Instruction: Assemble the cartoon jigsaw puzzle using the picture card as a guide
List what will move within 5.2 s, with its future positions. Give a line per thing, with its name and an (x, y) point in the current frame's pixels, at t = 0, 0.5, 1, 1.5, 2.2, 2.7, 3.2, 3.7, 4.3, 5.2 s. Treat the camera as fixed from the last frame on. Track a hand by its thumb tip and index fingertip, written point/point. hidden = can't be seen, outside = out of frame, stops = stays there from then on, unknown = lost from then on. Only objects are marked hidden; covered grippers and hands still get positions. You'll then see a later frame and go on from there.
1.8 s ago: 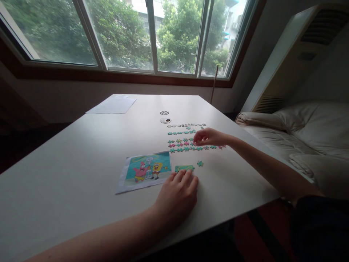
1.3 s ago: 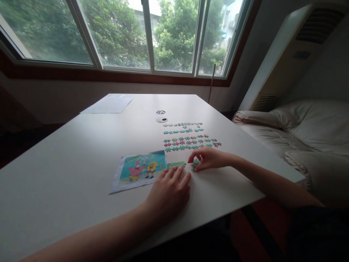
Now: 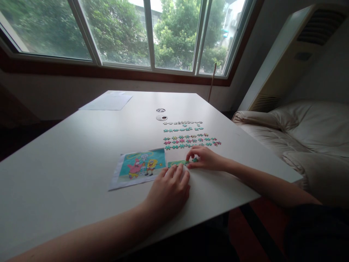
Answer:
right hand: (188, 167)/(188, 162) (188, 166)/(188, 162) (189, 165)/(189, 162) (190, 165)/(188, 161) (195, 160)/(189, 161) stops

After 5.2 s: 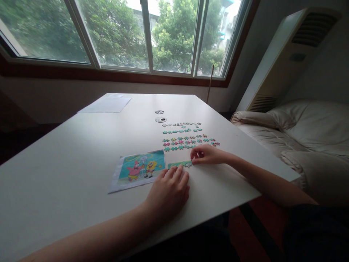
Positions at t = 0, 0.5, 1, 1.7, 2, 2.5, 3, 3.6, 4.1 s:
green jigsaw piece: (197, 127) (197, 127) (197, 127) (197, 127) (196, 127) (191, 131) (199, 167) (197, 167) (195, 165)
right hand: (193, 163)/(193, 161) (193, 162)/(192, 161) (196, 143)/(195, 143) (196, 128)/(198, 127) (196, 129)/(196, 128) (192, 131)/(190, 130) (200, 165)/(197, 167) (197, 166)/(200, 164) (197, 171)/(196, 163)

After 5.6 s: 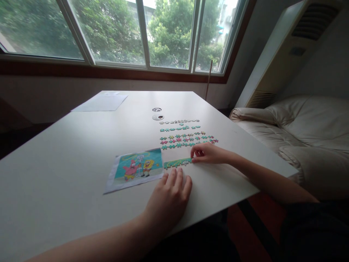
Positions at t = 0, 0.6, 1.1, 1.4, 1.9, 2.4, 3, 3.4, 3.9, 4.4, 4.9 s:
left hand: (183, 188)/(187, 178) (182, 186)/(185, 176) (185, 186)/(186, 175) (186, 186)/(187, 175) (185, 185)/(184, 172) (183, 184)/(182, 171) (184, 185)/(186, 176) (197, 199)/(195, 184) (196, 198)/(195, 181) stops
right hand: (194, 162)/(193, 159) (196, 159)/(195, 158) (192, 159)/(193, 158) (191, 160)/(193, 157) (190, 160)/(193, 158) (197, 163)/(198, 160) (195, 163)/(195, 160) (194, 159)/(194, 158) (192, 129)/(192, 129) (187, 125)/(184, 125) (199, 120)/(197, 120)

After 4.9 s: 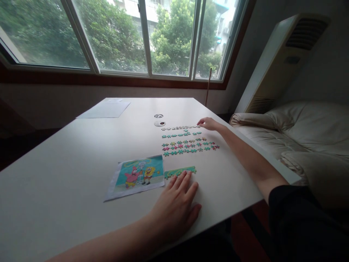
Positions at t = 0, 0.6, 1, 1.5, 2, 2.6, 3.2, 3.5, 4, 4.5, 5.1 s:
green jigsaw piece: (169, 136) (169, 136) (169, 136) (169, 136) (169, 136) (169, 136) (170, 136) (170, 137) (170, 137) (198, 160) (204, 165)
right hand: (200, 126)/(198, 126) (202, 131)/(200, 128) (200, 136)/(200, 134) (200, 135)/(199, 133) (204, 135)/(202, 134) (201, 133)/(200, 133) (171, 138)/(170, 136) (170, 141)/(169, 136) (171, 139)/(170, 136) (200, 161)/(198, 160) (207, 162)/(203, 161)

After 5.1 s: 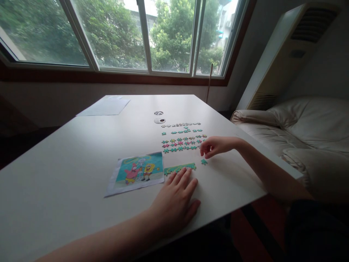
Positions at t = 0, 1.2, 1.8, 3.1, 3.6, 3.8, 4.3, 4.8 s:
green jigsaw piece: (186, 128) (186, 128) (186, 128) (186, 128) (186, 128) (186, 128) (185, 127) (190, 144)
right hand: (206, 159)/(203, 157) (205, 164)/(206, 160) (200, 165)/(203, 163) (202, 132)/(201, 130) (186, 130)/(185, 127) (185, 131)/(185, 128) (185, 130)/(184, 127) (191, 147)/(190, 145)

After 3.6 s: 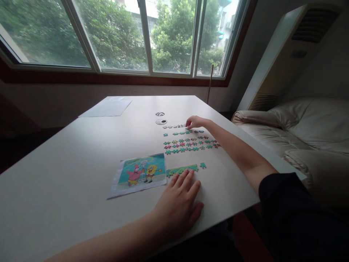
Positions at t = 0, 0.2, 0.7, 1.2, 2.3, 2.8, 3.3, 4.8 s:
green jigsaw piece: (188, 129) (188, 129) (187, 128) (192, 146) (200, 165) stops
right hand: (187, 132)/(186, 128) (187, 133)/(187, 129) (187, 132)/(186, 128) (194, 148)/(192, 146) (198, 166)/(202, 164) (203, 164)/(204, 163) (207, 162)/(207, 162) (206, 170)/(203, 164)

